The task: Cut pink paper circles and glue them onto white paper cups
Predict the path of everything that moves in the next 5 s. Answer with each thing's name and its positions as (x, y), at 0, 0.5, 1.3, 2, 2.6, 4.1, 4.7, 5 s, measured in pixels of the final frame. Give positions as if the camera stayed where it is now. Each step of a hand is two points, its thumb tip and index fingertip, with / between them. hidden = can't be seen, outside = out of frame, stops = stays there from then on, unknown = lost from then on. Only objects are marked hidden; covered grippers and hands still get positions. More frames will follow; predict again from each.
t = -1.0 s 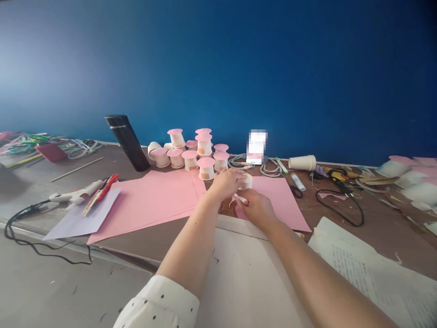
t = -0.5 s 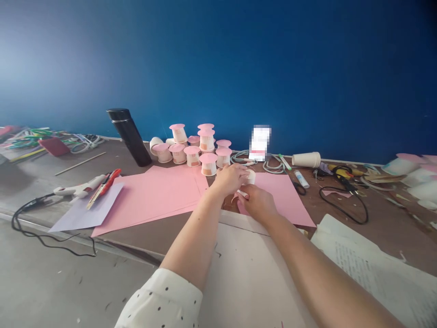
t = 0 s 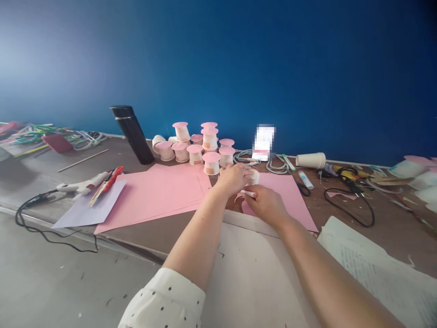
white paper cup: (254, 178) (253, 179) (252, 182) (248, 166) (252, 164) (287, 169) (274, 174) (267, 163)
white marker pen: (249, 193) (252, 194) (303, 177) (307, 177) (298, 176) (311, 182) (294, 180) (287, 169)
left hand: (249, 174)/(254, 175) (249, 174)/(253, 175) (252, 175)/(256, 178) (243, 160)/(235, 150) (237, 152)/(237, 153) (227, 187)/(222, 184) (237, 175)/(235, 176) (237, 176)/(234, 178)
right hand: (247, 194)/(241, 197) (251, 196)/(246, 193) (294, 171)/(292, 167) (298, 171)/(296, 166) (289, 171)/(287, 166) (296, 176)/(302, 172) (283, 177)/(289, 173) (274, 167)/(279, 163)

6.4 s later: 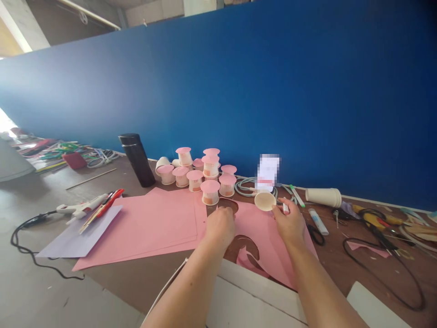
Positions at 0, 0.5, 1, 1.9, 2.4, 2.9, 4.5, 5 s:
white marker pen: (285, 207) (285, 208) (280, 203) (273, 206) (272, 207) (273, 208) (340, 223) (335, 229)
pink paper sheet with cut-outs: (263, 234) (263, 234) (263, 234) (263, 234) (263, 234) (263, 234) (284, 245) (266, 224)
left hand: (232, 216)/(231, 218) (233, 209)/(233, 211) (243, 207)/(244, 206) (247, 214)/(250, 210) (247, 214)/(252, 211) (252, 216)/(256, 215) (238, 215)/(235, 215) (231, 194)/(229, 197)
right hand: (274, 206)/(278, 200) (278, 208)/(279, 200) (282, 194)/(271, 196) (270, 197)/(264, 203) (266, 198)/(262, 203) (267, 200)/(267, 208) (322, 218)/(354, 217) unknown

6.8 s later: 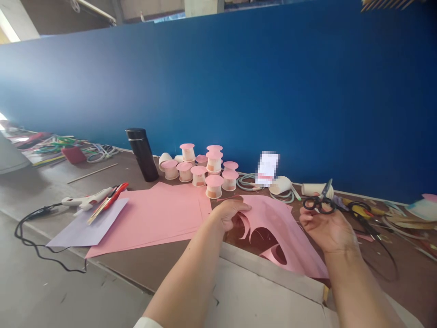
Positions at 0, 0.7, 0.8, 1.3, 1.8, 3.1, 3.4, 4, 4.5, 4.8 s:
pink paper sheet with cut-outs: (279, 224) (281, 229) (280, 229) (250, 172) (259, 184) hidden (246, 183) stops
black-handled scissors: (320, 200) (323, 202) (323, 204) (346, 208) (291, 206) (274, 213) (272, 211) stops
left hand: (253, 206)/(245, 202) (246, 194)/(246, 206) (250, 201)/(248, 208) (250, 175)/(247, 171) (257, 189)/(255, 190) unknown
right hand: (317, 204)/(320, 198) (318, 202)/(308, 197) (321, 202)/(308, 195) (338, 213)/(324, 195) (291, 211)/(278, 204) (266, 215)/(264, 215) (261, 208)/(258, 211) (261, 206)/(256, 208) stops

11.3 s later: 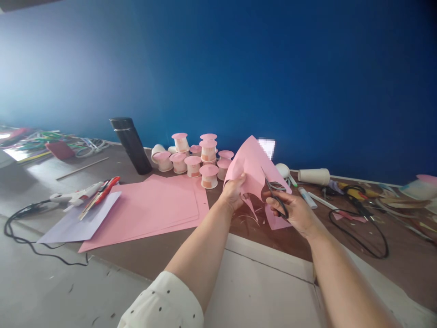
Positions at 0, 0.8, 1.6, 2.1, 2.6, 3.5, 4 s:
pink paper sheet with cut-outs: (253, 165) (257, 170) (262, 176) (265, 177) (265, 178) (266, 179) (275, 180)
left hand: (247, 172)/(248, 172) (248, 173)/(250, 174) (248, 179)/(250, 179) (249, 180)/(250, 180) (248, 181)/(250, 179) (250, 180)/(247, 179) (254, 182)/(254, 179)
right hand: (266, 199)/(263, 196) (270, 201)/(266, 198) (269, 205)/(265, 201) (271, 207)/(267, 205) stops

